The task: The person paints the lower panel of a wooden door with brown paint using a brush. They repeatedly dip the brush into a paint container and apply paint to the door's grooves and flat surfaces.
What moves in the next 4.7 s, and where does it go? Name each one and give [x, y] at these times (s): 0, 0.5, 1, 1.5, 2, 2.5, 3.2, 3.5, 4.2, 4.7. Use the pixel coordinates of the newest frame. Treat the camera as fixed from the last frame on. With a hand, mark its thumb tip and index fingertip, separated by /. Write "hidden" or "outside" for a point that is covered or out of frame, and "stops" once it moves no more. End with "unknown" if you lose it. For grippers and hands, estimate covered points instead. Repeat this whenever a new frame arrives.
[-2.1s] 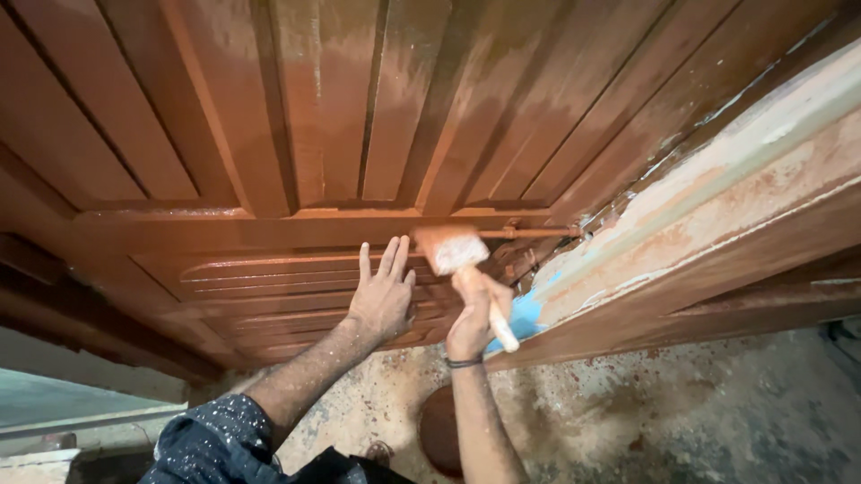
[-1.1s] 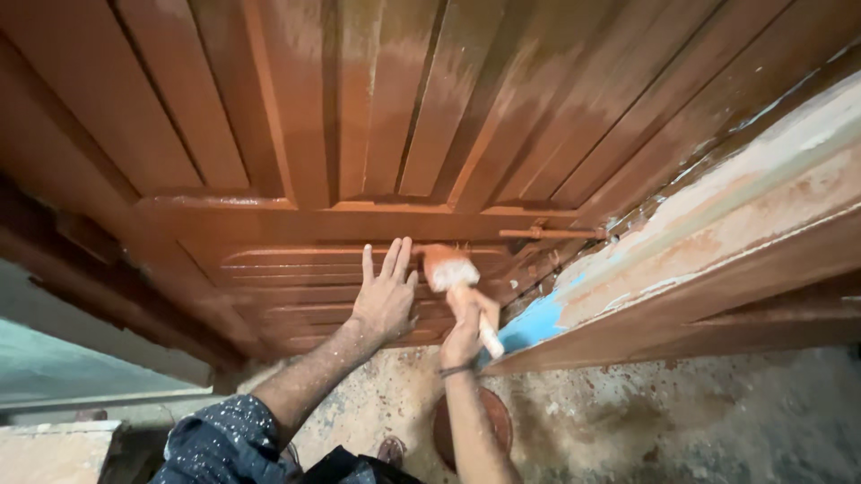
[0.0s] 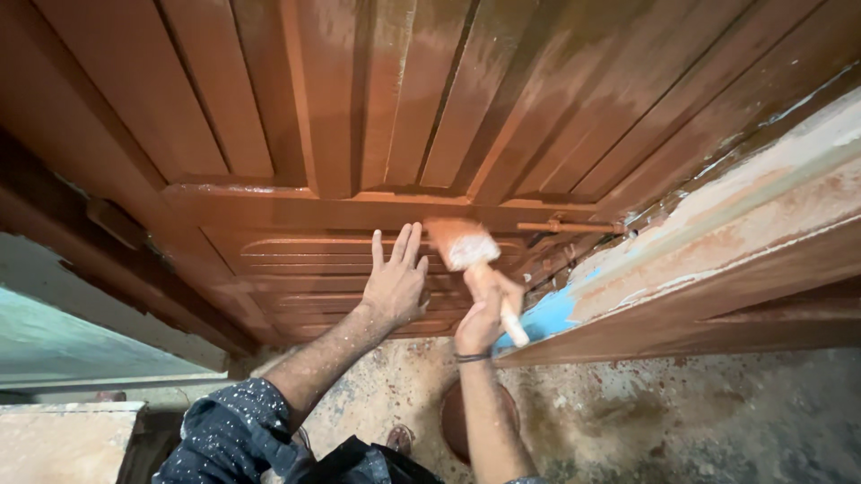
wide paintbrush with pale handle: [474, 257] [462, 270] [450, 276] [440, 272] [440, 270] [442, 261] [418, 278] [443, 243] [398, 263] [402, 237]
left hand: [422, 297]/[417, 261] [416, 298]/[408, 261] [409, 296]/[404, 257] [401, 299]/[394, 261] [395, 301]/[389, 261] [389, 304]/[385, 261] [376, 307]/[372, 264] [381, 306]/[378, 261] [364, 305]/[353, 264] [357, 300]/[347, 257]
right hand: [496, 282]/[497, 276] [483, 287]/[485, 282] [470, 289]/[470, 284] [462, 292]/[463, 288] [461, 293]/[461, 289] [460, 294]/[463, 287] [440, 296]/[441, 292] [456, 289]/[461, 281] [418, 286]/[418, 282] [418, 271]/[422, 265]

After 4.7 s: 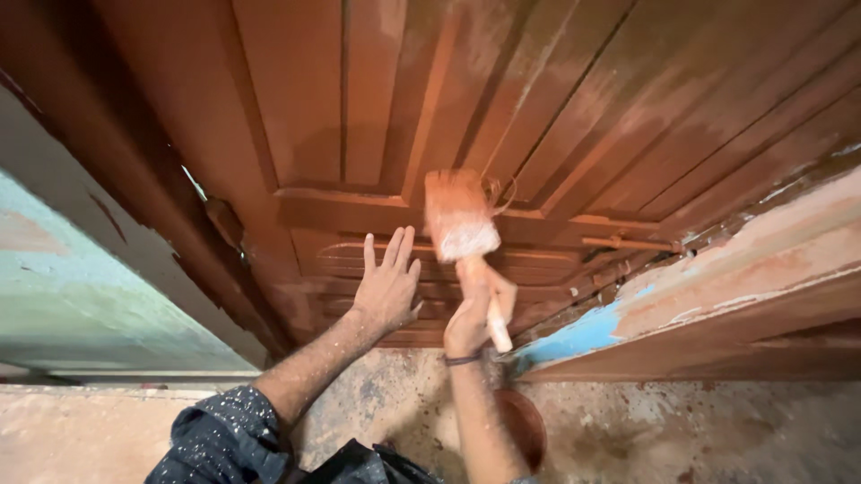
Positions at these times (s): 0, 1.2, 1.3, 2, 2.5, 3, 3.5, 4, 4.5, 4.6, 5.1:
wide paintbrush with pale handle: [468, 246] [421, 287] [429, 270] [453, 240] [435, 239] [416, 257] [411, 265] [401, 277] [389, 280] [393, 264] [363, 272]
left hand: [418, 304]/[409, 263] [388, 311]/[384, 270] [385, 309]/[383, 267] [380, 307]/[375, 267] [376, 309]/[372, 265] [371, 310]/[366, 267] [365, 309]/[359, 268] [361, 308]/[355, 265] [345, 304]/[339, 266] [343, 305]/[336, 266] [327, 307]/[317, 270]
right hand: [483, 279]/[485, 274] [436, 303]/[438, 298] [442, 291]/[445, 289] [461, 289]/[468, 288] [452, 277]/[457, 277] [432, 284]/[436, 282] [428, 289]/[430, 284] [418, 296]/[419, 294] [407, 299]/[410, 295] [411, 289]/[414, 288] [381, 285]/[384, 281]

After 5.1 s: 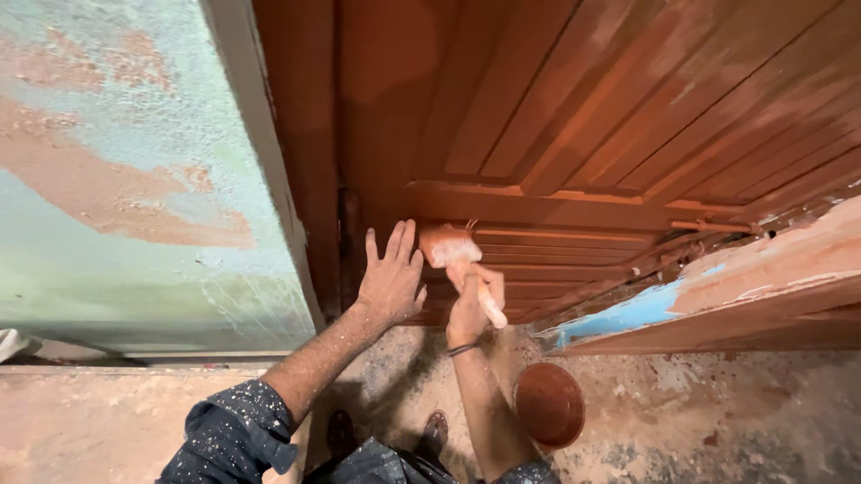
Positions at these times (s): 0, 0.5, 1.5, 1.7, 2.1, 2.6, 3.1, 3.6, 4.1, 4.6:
wide paintbrush with pale handle: [456, 257] [441, 256] [499, 243] [511, 235] [510, 263] [534, 259] [547, 251] [564, 243] [578, 238] [600, 232]
left hand: [420, 291]/[409, 256] [413, 288]/[401, 254] [451, 282]/[444, 242] [457, 280]/[450, 244] [474, 282]/[467, 247] [493, 289]/[488, 253] [507, 290]/[502, 253] [510, 288]/[504, 251] [515, 288]/[507, 252] [531, 287]/[526, 253]
right hand: [475, 270]/[476, 266] [459, 270]/[459, 265] [518, 270]/[519, 269] [532, 262]/[533, 260] [530, 279]/[530, 276] [552, 281]/[551, 279] [564, 275]/[564, 275] [575, 272]/[578, 268] [589, 275]/[591, 273] [612, 274]/[613, 266]

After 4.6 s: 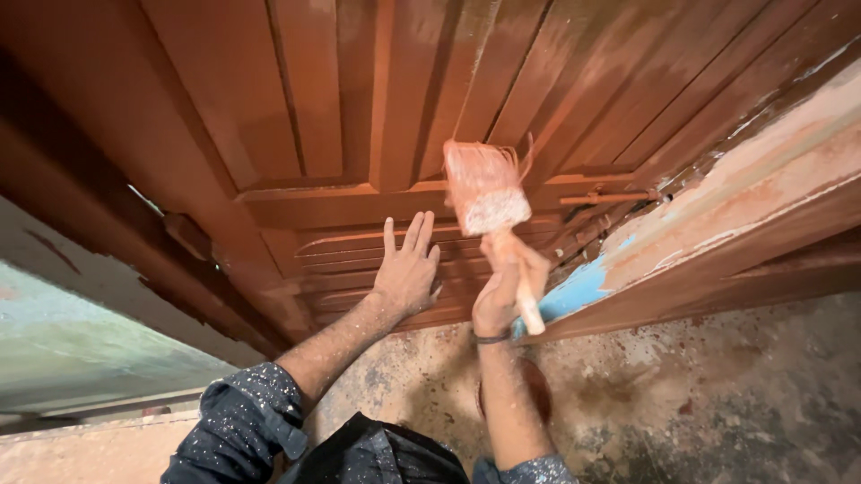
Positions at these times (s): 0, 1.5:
wide paintbrush with pale handle: [494, 219] [510, 212]
right hand: [510, 262]/[513, 253] [531, 252]/[530, 241]

